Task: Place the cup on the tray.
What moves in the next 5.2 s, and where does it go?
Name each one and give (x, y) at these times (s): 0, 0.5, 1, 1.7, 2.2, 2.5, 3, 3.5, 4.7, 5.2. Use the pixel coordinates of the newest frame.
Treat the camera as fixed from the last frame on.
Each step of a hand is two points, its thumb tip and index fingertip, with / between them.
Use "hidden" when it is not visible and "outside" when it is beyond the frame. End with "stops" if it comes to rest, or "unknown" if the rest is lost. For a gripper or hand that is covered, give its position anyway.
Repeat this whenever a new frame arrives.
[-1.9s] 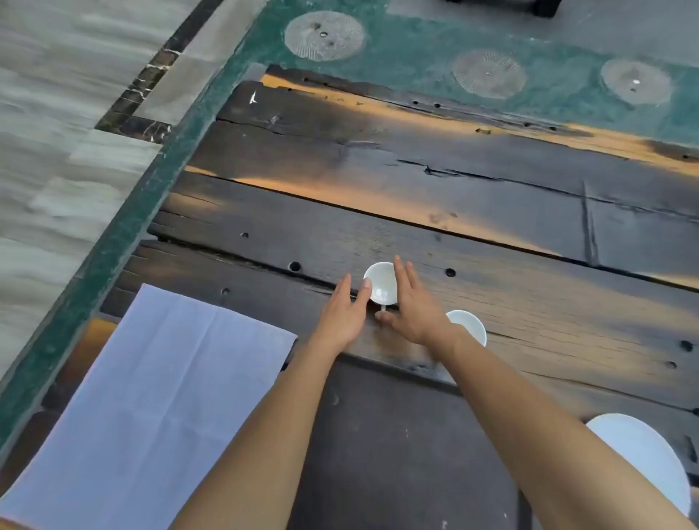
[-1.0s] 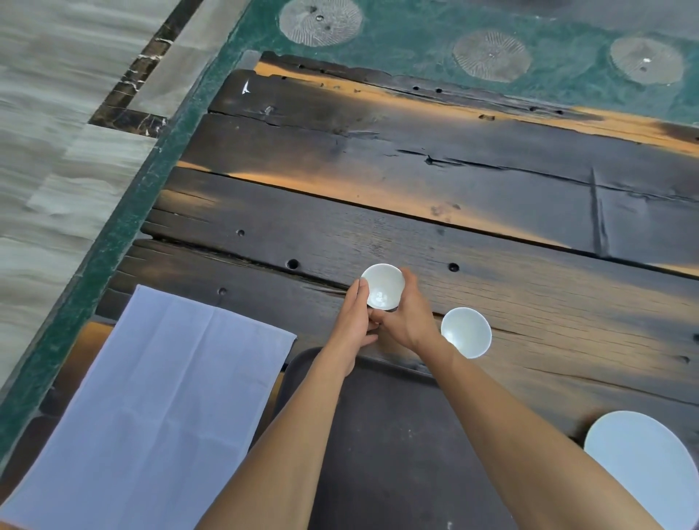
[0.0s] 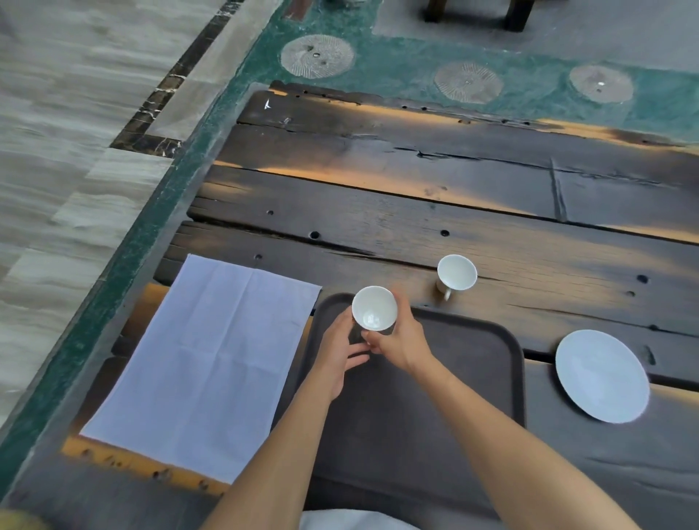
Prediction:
white cup: (375, 309) (355, 322) stops
left hand: (356, 308)/(363, 304) (344, 340)/(345, 316) (342, 333)/(338, 313) (345, 338)/(337, 316) (331, 330)/(325, 314) (339, 329)/(336, 308) (401, 334)/(395, 313) (445, 329)/(435, 308) (452, 266)/(448, 264) (459, 267)/(457, 267)
right hand: (367, 335)/(383, 293) (347, 348)/(368, 307) (344, 345)/(365, 307) (341, 349)/(367, 308) (361, 347)/(395, 300) (396, 348)/(431, 300) (448, 362)/(485, 307) (474, 350)/(508, 301) (441, 288)/(473, 258) (453, 293)/(476, 263)

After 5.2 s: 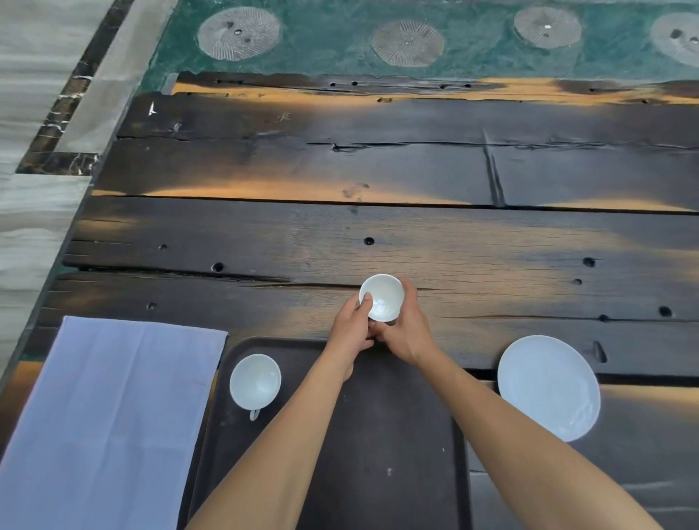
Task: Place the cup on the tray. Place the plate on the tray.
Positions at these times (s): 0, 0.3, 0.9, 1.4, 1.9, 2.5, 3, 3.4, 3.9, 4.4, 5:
white cup: (381, 298) (389, 322) (404, 378) (409, 388) stops
left hand: (371, 296)/(371, 291) (369, 328)/(373, 317) (395, 400)/(393, 374) (402, 410)/(398, 383) (402, 407)/(398, 380) (363, 423)/(356, 401) (295, 458)/(297, 434) (181, 458)/(185, 436) (34, 447)/(46, 427) (191, 395)/(204, 378) (504, 408)/(496, 391)
right hand: (370, 324)/(395, 282) (382, 352)/(401, 303) (396, 410)/(415, 356) (403, 422)/(420, 366) (403, 419)/(425, 364) (394, 447)/(443, 379) (349, 472)/(383, 407) (255, 480)/(270, 411) (130, 454)/(148, 390) (279, 422)/(318, 373) (570, 425)/(617, 389)

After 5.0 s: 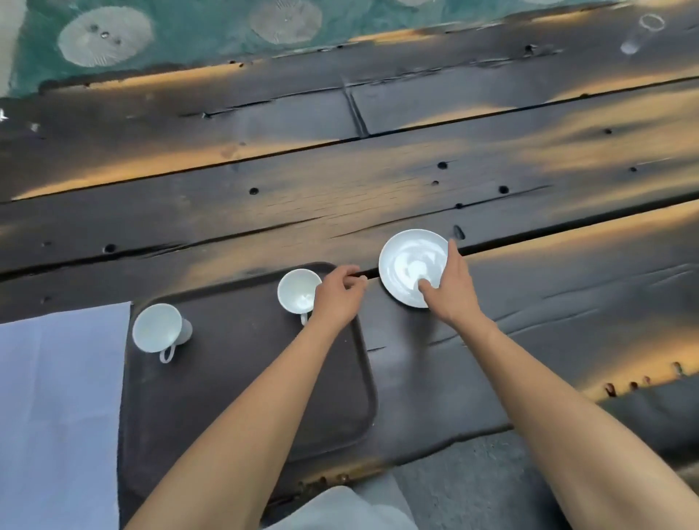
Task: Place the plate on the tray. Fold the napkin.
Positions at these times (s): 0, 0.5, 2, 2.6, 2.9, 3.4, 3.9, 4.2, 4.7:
white plate: (416, 268) (413, 273) (322, 388) (318, 385) (316, 384) (307, 374) stops
left hand: (364, 280)/(362, 272) (387, 277)/(376, 274) (281, 418)/(278, 402) (277, 413)/(271, 398) (278, 412)/(270, 394) (247, 423)/(243, 401) (57, 468)/(69, 452) outside/(9, 510) outside
right hand: (423, 281)/(452, 245) (452, 270)/(453, 267) (369, 380)/(375, 388) (357, 385)/(364, 393) (354, 387)/(354, 392) (311, 388)/(310, 367) (121, 423)/(129, 398) (43, 399)/(59, 375) (29, 339)/(37, 319)

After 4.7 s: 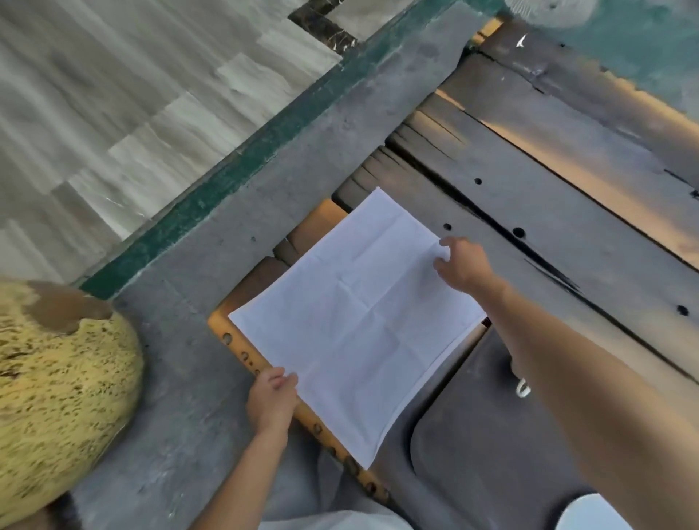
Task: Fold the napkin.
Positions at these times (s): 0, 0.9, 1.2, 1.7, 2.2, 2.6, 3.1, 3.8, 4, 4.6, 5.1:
pale lavender cloth napkin: (366, 314) (369, 298) (368, 273) (385, 264) (392, 263) (390, 269) (389, 269) (390, 266) (392, 259) (373, 281) (365, 292)
left hand: (291, 375)/(284, 371) (268, 320)/(268, 319) (274, 251)/(275, 252) (325, 195)/(325, 195) (328, 197)/(325, 195) (369, 159)/(366, 155) (376, 155)/(374, 151) (368, 147)/(371, 151) (357, 144)/(364, 145) (293, 217)/(298, 222) (268, 252)/(276, 253)
right hand: (440, 259)/(446, 243) (464, 256)/(462, 258) (475, 274)/(476, 283) (477, 322)/(474, 332) (485, 319)/(485, 324) (512, 262)/(518, 253) (508, 259)/(518, 259) (521, 259)/(523, 258) (530, 265)/(535, 261) (444, 366)/(445, 358) (425, 382)/(422, 383)

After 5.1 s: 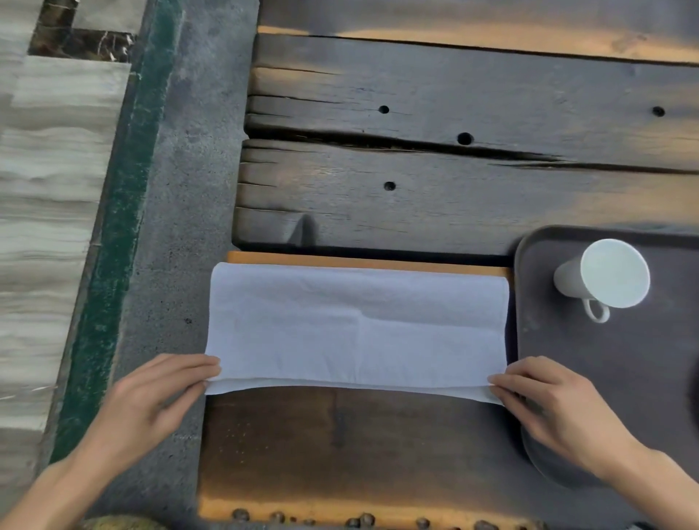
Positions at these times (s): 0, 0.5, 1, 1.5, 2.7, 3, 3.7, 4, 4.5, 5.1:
pale lavender cloth napkin: (358, 330) (360, 330) (357, 330) (357, 331) (357, 316) stops
left hand: (206, 388)/(218, 373) (228, 393)/(220, 389) (350, 298)/(348, 257) (308, 274)/(308, 265) (281, 280)/(260, 240) (274, 277)/(250, 235) (279, 364)/(261, 346) (304, 372)/(304, 374) (301, 355)/(295, 357) (296, 341)/(283, 341)
right hand: (501, 387)/(495, 385) (487, 397)/(492, 403) (360, 292)/(366, 258) (393, 279)/(399, 270) (410, 296)/(436, 258) (416, 295)/(442, 255) (398, 279)/(410, 256) (370, 256)/(375, 252) (373, 255)/(378, 258) (380, 253)/(387, 257)

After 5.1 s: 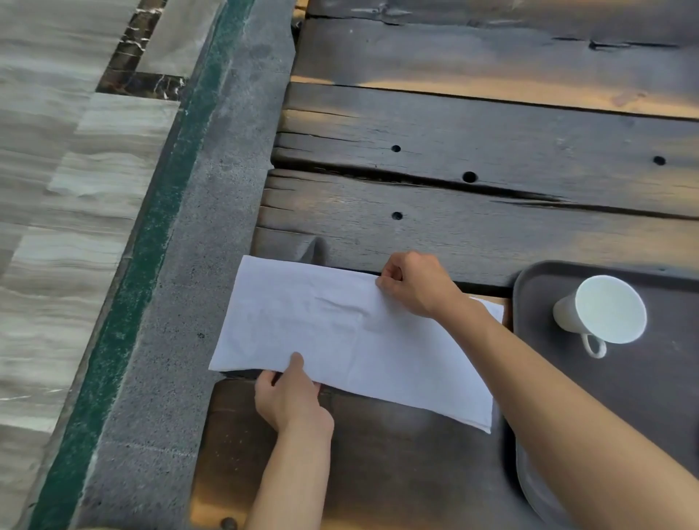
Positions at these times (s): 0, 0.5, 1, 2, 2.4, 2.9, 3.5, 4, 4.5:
pale lavender cloth napkin: (355, 333) (362, 332) (377, 304) (376, 302) (376, 308) (377, 302) (385, 294) (438, 132) (397, 274)
left hand: (298, 353)/(286, 352) (288, 276)/(270, 253) (340, 215)/(340, 200) (338, 287)/(338, 250) (338, 298)/(347, 273) (334, 288)/(335, 266) (326, 255)/(327, 247) (350, 118)/(343, 117) (303, 309)/(329, 297)
right hand: (383, 276)/(389, 281) (413, 308)/(416, 315) (435, 313)/(438, 318) (427, 289)/(437, 275) (429, 301)/(435, 291) (430, 307)/(432, 285) (462, 270)/(459, 260) (517, 145)/(518, 149) (469, 318)/(463, 310)

